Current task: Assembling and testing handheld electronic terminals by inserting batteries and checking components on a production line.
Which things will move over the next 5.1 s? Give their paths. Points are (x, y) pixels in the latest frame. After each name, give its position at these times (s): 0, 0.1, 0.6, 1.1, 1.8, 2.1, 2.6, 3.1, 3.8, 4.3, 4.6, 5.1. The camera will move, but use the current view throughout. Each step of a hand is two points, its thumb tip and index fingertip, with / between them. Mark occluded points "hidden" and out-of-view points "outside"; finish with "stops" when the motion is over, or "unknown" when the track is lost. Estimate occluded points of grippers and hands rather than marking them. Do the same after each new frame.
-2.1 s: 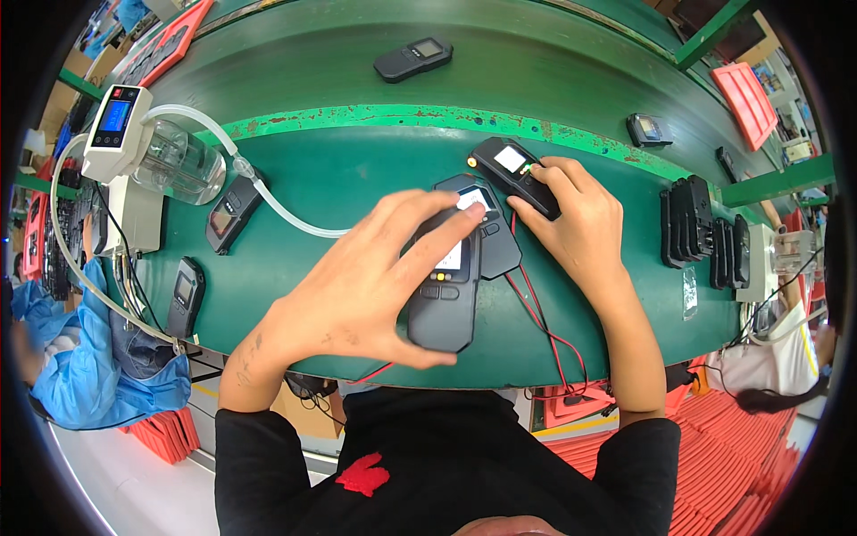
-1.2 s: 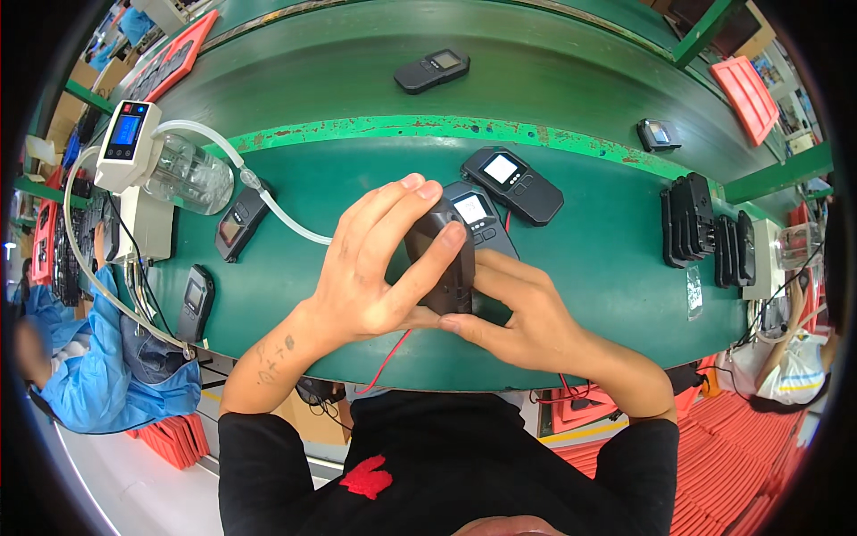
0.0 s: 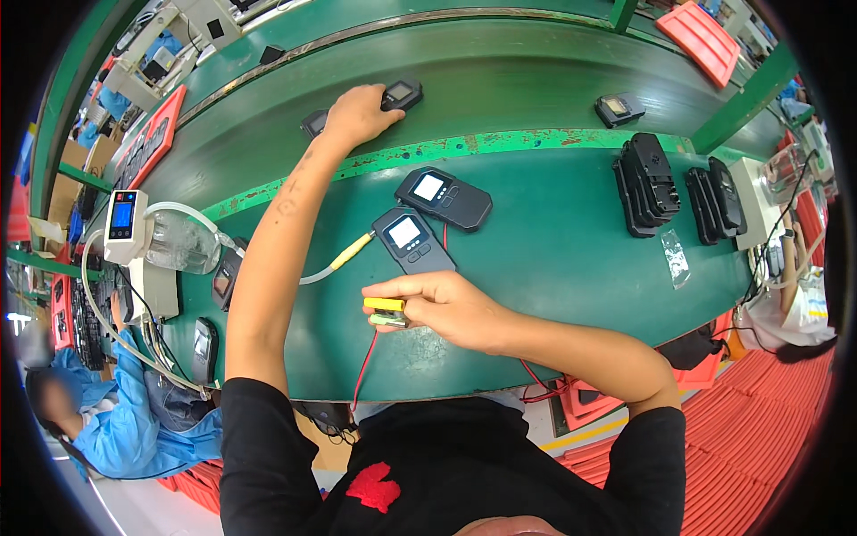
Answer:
black handheld terminal: (392, 99) (394, 99) (322, 218) (350, 250) (359, 257) (361, 261) (392, 245) (405, 260) (392, 282) (379, 298) (377, 362) (379, 341)
yellow battery pack with red wire: (386, 312) (378, 313) (395, 270) (390, 265) (403, 277) (405, 284) hidden hidden hidden hidden hidden hidden
left hand: (400, 116)/(378, 87) (398, 119)/(380, 89) (348, 248)/(333, 201) (389, 305)/(361, 230) (394, 306)/(367, 232) (399, 309)/(368, 237) (395, 292)/(361, 243) (400, 298)/(384, 262) (400, 305)/(382, 272) (356, 243)/(344, 227) (370, 246)/(362, 224) (371, 244)/(366, 231)
right hand: (402, 309)/(363, 294) (394, 308)/(362, 296) (403, 299)/(395, 250) (405, 304)/(389, 248) (406, 309)/(397, 257) (409, 309)/(392, 262) (421, 276)/(418, 235) (416, 286)/(413, 251) (413, 301)/(404, 264) (412, 317)/(409, 288) (401, 374)/(398, 351) (417, 291)/(413, 275)

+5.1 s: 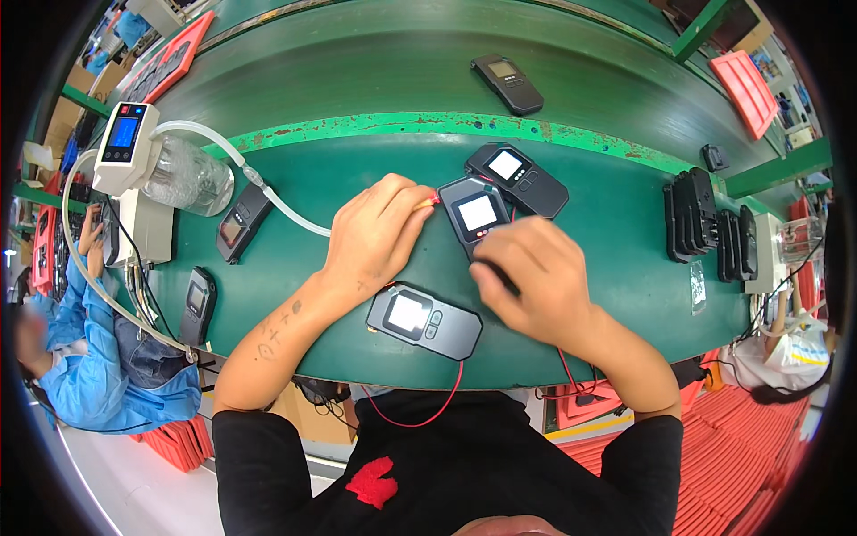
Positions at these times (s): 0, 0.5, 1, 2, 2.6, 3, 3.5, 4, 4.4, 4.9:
black handheld terminal: (482, 224) (478, 227) (520, 194) (520, 194) (510, 211) (506, 210) (510, 211) (477, 268) (475, 267) (497, 252)
left hand: (429, 211)/(429, 196) (419, 211)/(419, 193) (420, 209)/(429, 187) (426, 213)/(428, 197) (414, 205)/(421, 182) (411, 210)/(422, 186) (418, 211)/(425, 188) (444, 251)/(447, 221) (449, 246)/(457, 226) (443, 240)/(459, 225)
right hand: (481, 273)/(485, 255) (493, 239)/(505, 211) (528, 195)/(534, 191) (540, 173)/(513, 180) (528, 187)/(499, 195) (521, 191)/(512, 212) (523, 193)/(516, 212) (494, 257)/(493, 249) (491, 261)/(493, 254) (512, 244)/(505, 249)

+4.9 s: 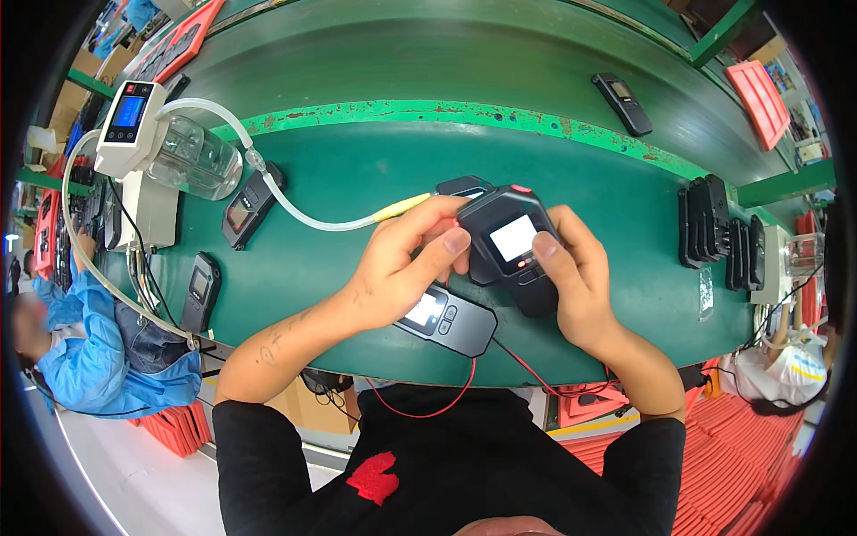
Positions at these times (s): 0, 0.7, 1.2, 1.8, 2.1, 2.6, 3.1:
black handheld terminal: (517, 249) (496, 274) (491, 286) (594, 192) (560, 176) (542, 177) (538, 178)
left hand: (463, 234)/(477, 219) (458, 224)/(459, 247) (465, 241)/(455, 260) (407, 179)/(405, 190) (422, 186)/(414, 188) (429, 200)/(423, 195) (431, 198)/(424, 192)
right hand: (531, 242)/(522, 246) (509, 269)/(489, 250) (489, 301)/(495, 254) (604, 219)/(585, 161) (577, 196)/(571, 150) (560, 199)/(554, 159) (559, 199)/(552, 163)

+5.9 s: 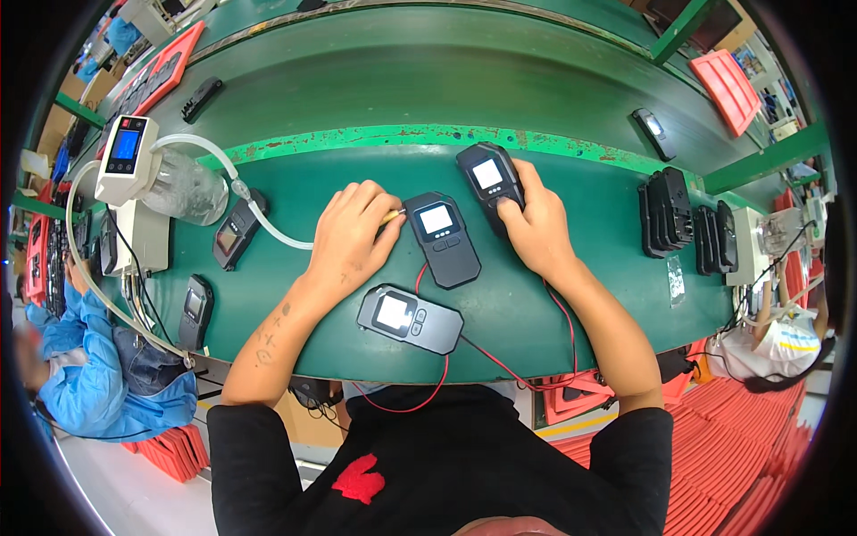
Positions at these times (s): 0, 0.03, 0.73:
black handheld terminal: (493, 186) (492, 186) (522, 176)
right hand: (508, 196)/(507, 161) (508, 198)/(507, 163) (537, 184)/(540, 150)

